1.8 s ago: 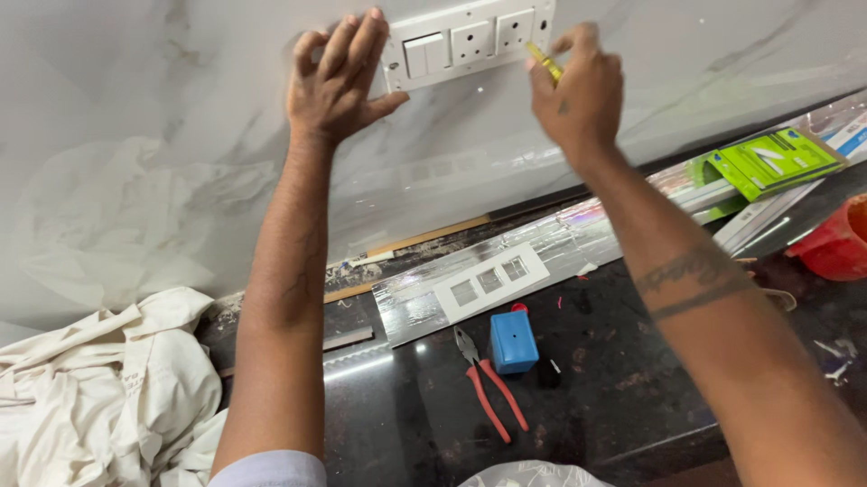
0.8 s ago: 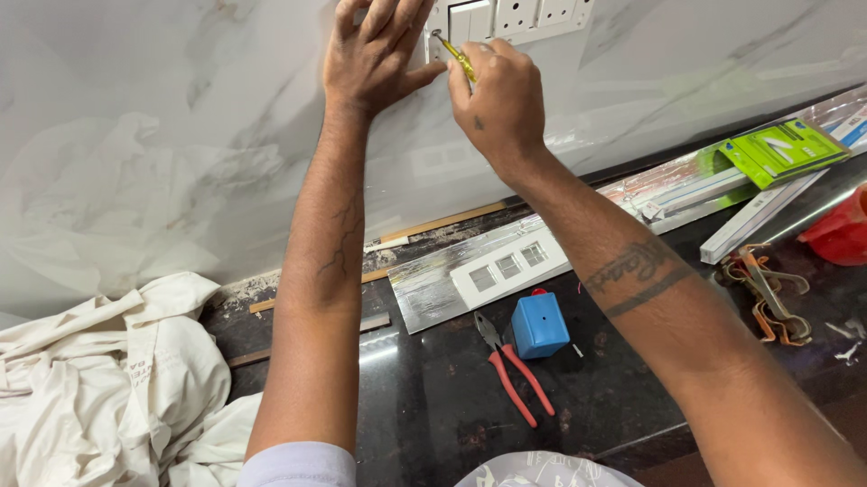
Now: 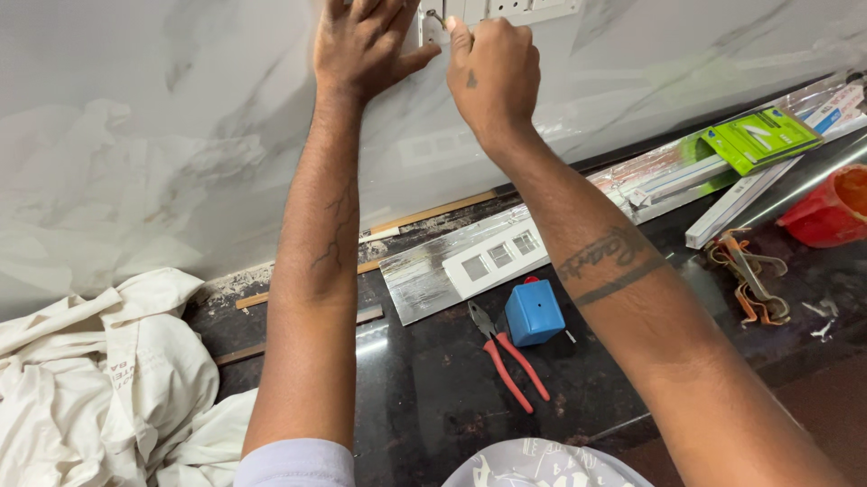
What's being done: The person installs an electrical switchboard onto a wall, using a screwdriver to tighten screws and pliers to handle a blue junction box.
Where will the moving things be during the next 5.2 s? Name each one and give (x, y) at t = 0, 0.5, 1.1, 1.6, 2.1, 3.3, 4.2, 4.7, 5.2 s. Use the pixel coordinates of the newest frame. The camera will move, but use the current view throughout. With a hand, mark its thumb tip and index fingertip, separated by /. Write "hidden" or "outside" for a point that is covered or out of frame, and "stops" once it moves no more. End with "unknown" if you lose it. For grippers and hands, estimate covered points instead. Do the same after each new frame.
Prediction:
yellow screwdriver: (446, 27) (446, 27) (457, 45) (462, 47) (462, 45) (459, 41) (459, 44) (457, 47) (466, 41)
left hand: (416, 50)/outside (419, 43)/outside (421, 43)/outside (415, 42)/outside (422, 42)/outside (436, 9)/(448, 27) (434, 11)/(447, 24) (441, 13)/(453, 33) (434, 31)/(429, 30)
right hand: (448, 27)/(472, 61) (458, 26)/(473, 76) (441, 36)/(466, 40) (449, 26)/(466, 56) (443, 31)/(458, 68) (447, 42)/(468, 51) (451, 39)/(470, 46) (446, 50)/(465, 48) (453, 37)/(471, 46)

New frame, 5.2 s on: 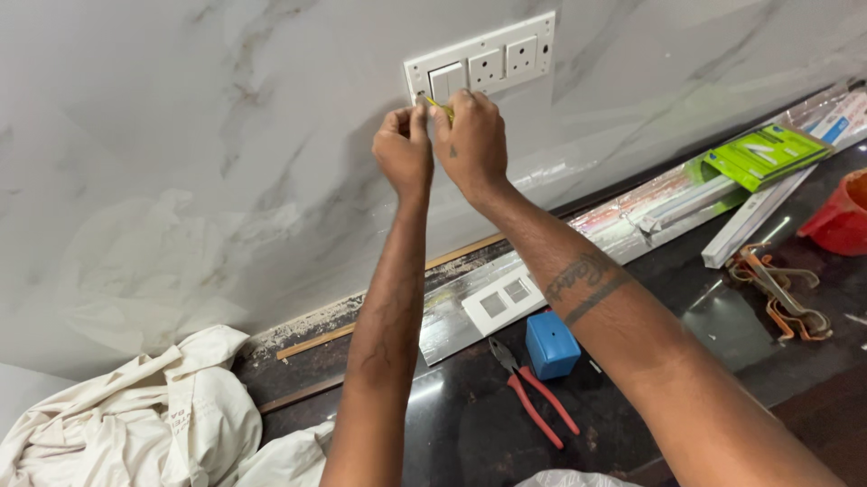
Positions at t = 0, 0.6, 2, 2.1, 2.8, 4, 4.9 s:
left hand: (422, 106)/(419, 105) (429, 119)/(407, 57) (431, 119)/(401, 64) (430, 119)/(401, 63) (432, 116)/(402, 64) (432, 119)/(402, 62) (418, 108)/(399, 118)

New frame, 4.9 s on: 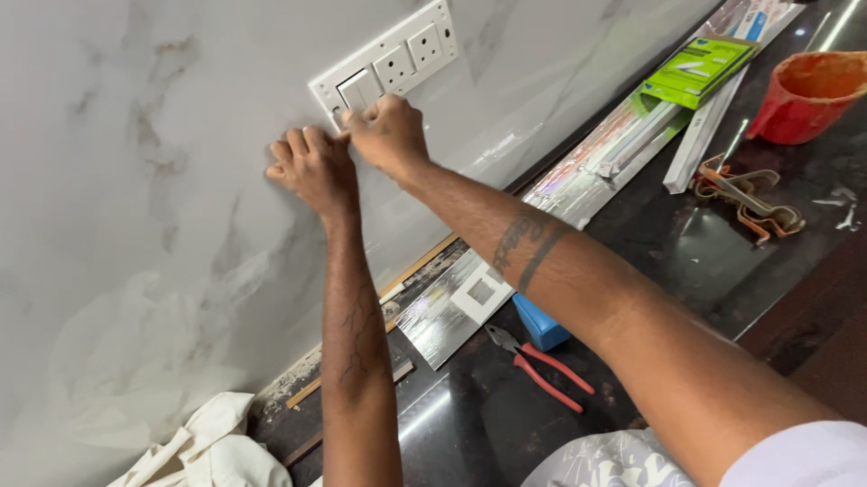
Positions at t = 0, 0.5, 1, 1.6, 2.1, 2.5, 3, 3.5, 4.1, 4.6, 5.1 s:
left hand: (342, 128)/(325, 144) (340, 122)/(354, 139) (342, 116)/(358, 117) (339, 107)/(352, 109) (337, 104)/(352, 119) (320, 135)/(294, 73) (336, 135)/(311, 90) (334, 131)/(311, 119) (333, 136)/(314, 123) unknown
right hand: (351, 111)/(370, 139) (354, 108)/(360, 138) (351, 122)/(367, 128) (351, 118)/(356, 141) (350, 116)/(362, 128) (347, 121)/(360, 134) (348, 124)/(361, 120) (346, 128)/(356, 123) (346, 129)/(356, 129) (361, 127)/(360, 132) (348, 123)/(361, 124)

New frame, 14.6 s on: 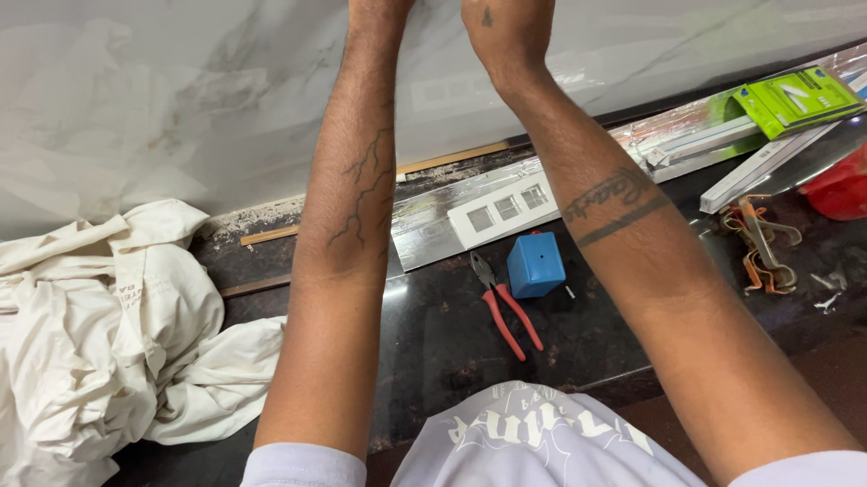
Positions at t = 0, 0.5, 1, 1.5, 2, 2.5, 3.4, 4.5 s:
yellow screwdriver: hidden hidden (479, 63) (587, 245) (632, 326) (635, 317) (597, 291) (605, 295)
red-handled pliers: (503, 302) (503, 302) (503, 302) (503, 302) (503, 302) (503, 302) (496, 301) (574, 67)

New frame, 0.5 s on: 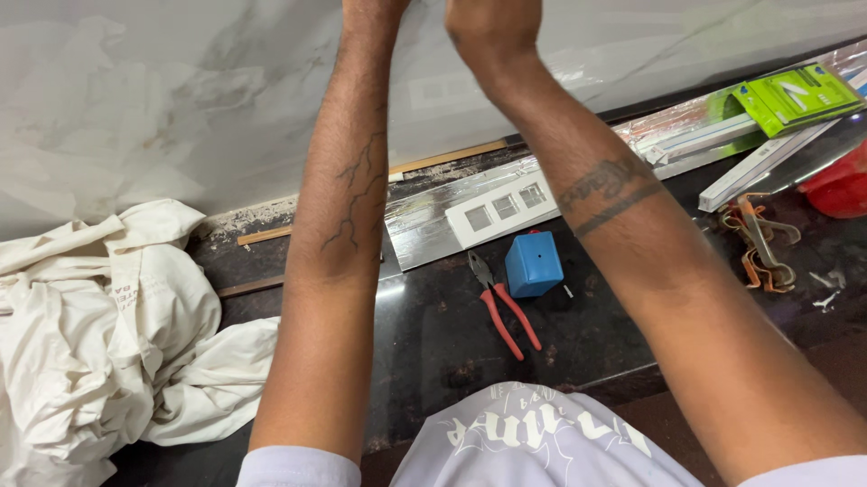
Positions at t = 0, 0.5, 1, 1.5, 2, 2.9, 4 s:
yellow screwdriver: hidden (476, 62) (584, 245) (630, 326) (633, 317) (595, 290) (603, 295)
red-handled pliers: (500, 300) (500, 300) (500, 300) (500, 300) (500, 300) (493, 301) (571, 66)

